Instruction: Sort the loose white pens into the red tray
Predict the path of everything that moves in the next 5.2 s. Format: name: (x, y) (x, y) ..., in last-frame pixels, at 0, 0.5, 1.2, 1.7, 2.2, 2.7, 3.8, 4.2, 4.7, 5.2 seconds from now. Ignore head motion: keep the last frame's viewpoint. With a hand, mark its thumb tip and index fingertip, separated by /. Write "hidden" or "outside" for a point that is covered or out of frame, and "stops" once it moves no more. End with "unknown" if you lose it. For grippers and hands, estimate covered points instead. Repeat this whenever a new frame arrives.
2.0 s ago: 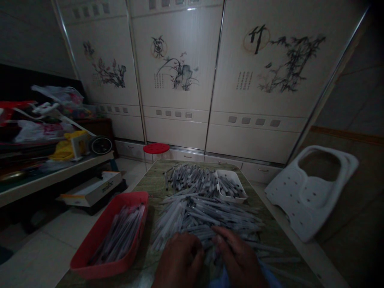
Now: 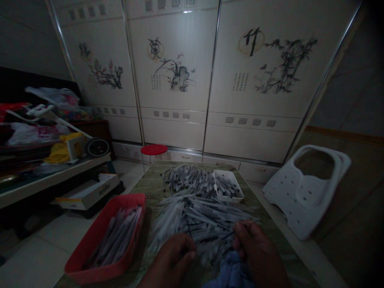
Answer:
translucent white pen: hidden hidden (202, 237) (206, 253) (206, 254) (204, 255) (208, 240) (215, 241) stops
left hand: (192, 254)/(193, 257) (196, 255)/(193, 260) (184, 239)/(185, 245) (181, 237)/(178, 243) (181, 237)/(179, 242) (181, 239)/(180, 244) (202, 256)/(198, 261) (203, 262)/(200, 268) unknown
right hand: (235, 222)/(234, 237) (232, 225)/(225, 227) (219, 245)/(213, 245) (221, 266)/(216, 261) (219, 264)/(216, 261) (219, 264)/(214, 261) (218, 244)/(214, 244) (231, 242)/(228, 237) (232, 244)/(226, 240) (232, 245)/(226, 244)

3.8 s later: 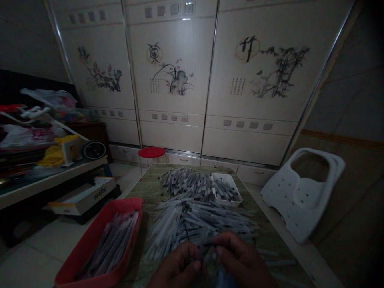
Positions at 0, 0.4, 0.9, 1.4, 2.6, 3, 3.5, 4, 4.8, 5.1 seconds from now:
translucent white pen: (207, 246) (214, 248) (215, 249) (213, 251) (215, 255) (216, 256) (215, 255) (217, 257) (216, 259) (215, 255)
right hand: (217, 251)/(213, 250) (230, 248)/(226, 243) (231, 250)/(225, 246) (231, 251)/(225, 250) (231, 245)/(230, 260) (227, 246)/(233, 267) (232, 244)/(231, 262) (231, 245)/(234, 266) (229, 247)/(230, 268) (226, 242)/(231, 266)

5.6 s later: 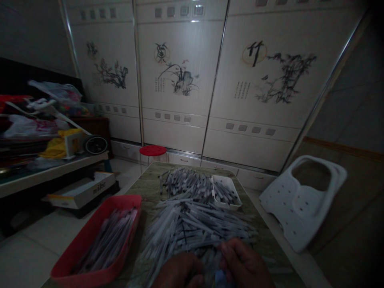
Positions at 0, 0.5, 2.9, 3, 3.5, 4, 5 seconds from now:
translucent white pen: (211, 258) (209, 254) (221, 252) (217, 256) (211, 254) (213, 261) (106, 224)
left hand: (200, 278)/(197, 279) (197, 274)/(199, 276) (201, 258)/(202, 261) (199, 254)/(201, 258) (194, 246)/(198, 250) (195, 254)/(200, 260) (115, 232)/(115, 225)
right hand: (223, 243)/(222, 265) (222, 242)/(216, 254) (241, 240)/(241, 250) (234, 252)/(234, 259) (231, 252)/(226, 263) (235, 263)/(228, 274) unknown

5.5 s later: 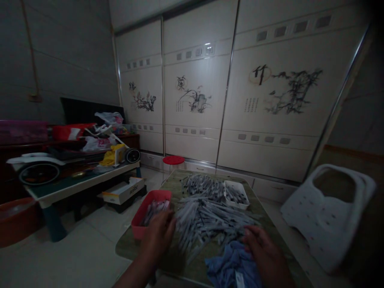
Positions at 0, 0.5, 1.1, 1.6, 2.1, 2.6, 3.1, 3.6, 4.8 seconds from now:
translucent white pen: hidden hidden hidden (204, 231) (201, 216) (193, 219) (193, 219) (193, 218) (200, 214)
thin black pen refill: (203, 209) (203, 209) (203, 209) (203, 209) (203, 209) (203, 209) (202, 214) (217, 211) (231, 210)
left hand: (175, 219)/(175, 214) (197, 227)/(202, 223) (199, 236)/(201, 238) (203, 242)/(204, 242) (201, 217)/(199, 215) (191, 208)/(182, 201) (190, 207)/(181, 201) (188, 207)/(181, 205) (196, 210)/(189, 213)
right hand: (247, 228)/(244, 230) (243, 222)/(240, 228) (231, 229)/(230, 234) (228, 228)/(227, 233) (228, 229)/(225, 232) (210, 234)/(211, 235) (211, 232)/(210, 234) (228, 218)/(228, 224) (246, 210)/(246, 218)

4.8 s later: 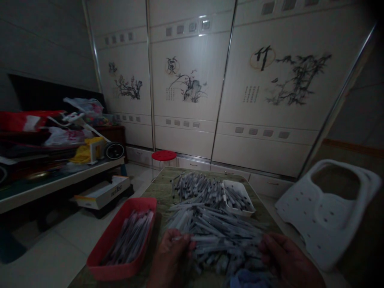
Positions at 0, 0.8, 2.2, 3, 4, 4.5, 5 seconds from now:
translucent white pen: (195, 239) (234, 264) (192, 242) (191, 242) (219, 255) (223, 261) (223, 261)
left hand: (190, 235)/(178, 237) (227, 283)/(234, 284) (194, 242)/(197, 236) (192, 245)/(195, 239) (216, 265)/(221, 266) (222, 272)/(227, 275) (221, 272)/(227, 274)
right hand: (266, 234)/(263, 242) (251, 241)/(248, 246) (226, 266)/(221, 267) (217, 262)/(214, 266) (233, 251)/(229, 250) (235, 257)/(229, 254) (235, 260)/(228, 256)

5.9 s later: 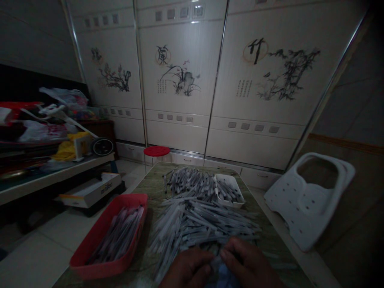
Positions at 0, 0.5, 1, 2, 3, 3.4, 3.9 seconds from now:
translucent white pen: (215, 257) (215, 258) (217, 261) (220, 266) (214, 262) (211, 257) (210, 254)
left hand: (212, 271)/(218, 266) (209, 270)/(217, 264) (211, 276)/(218, 271) (214, 282)/(222, 276) (208, 275)/(215, 279) (205, 269)/(212, 261) (206, 265)/(213, 258)
right hand: (223, 251)/(228, 266) (225, 252)/(226, 264) (225, 255)/(226, 268) (224, 257)/(234, 276) (222, 258)/(225, 274) (218, 250)/(223, 272) (215, 248)/(213, 255)

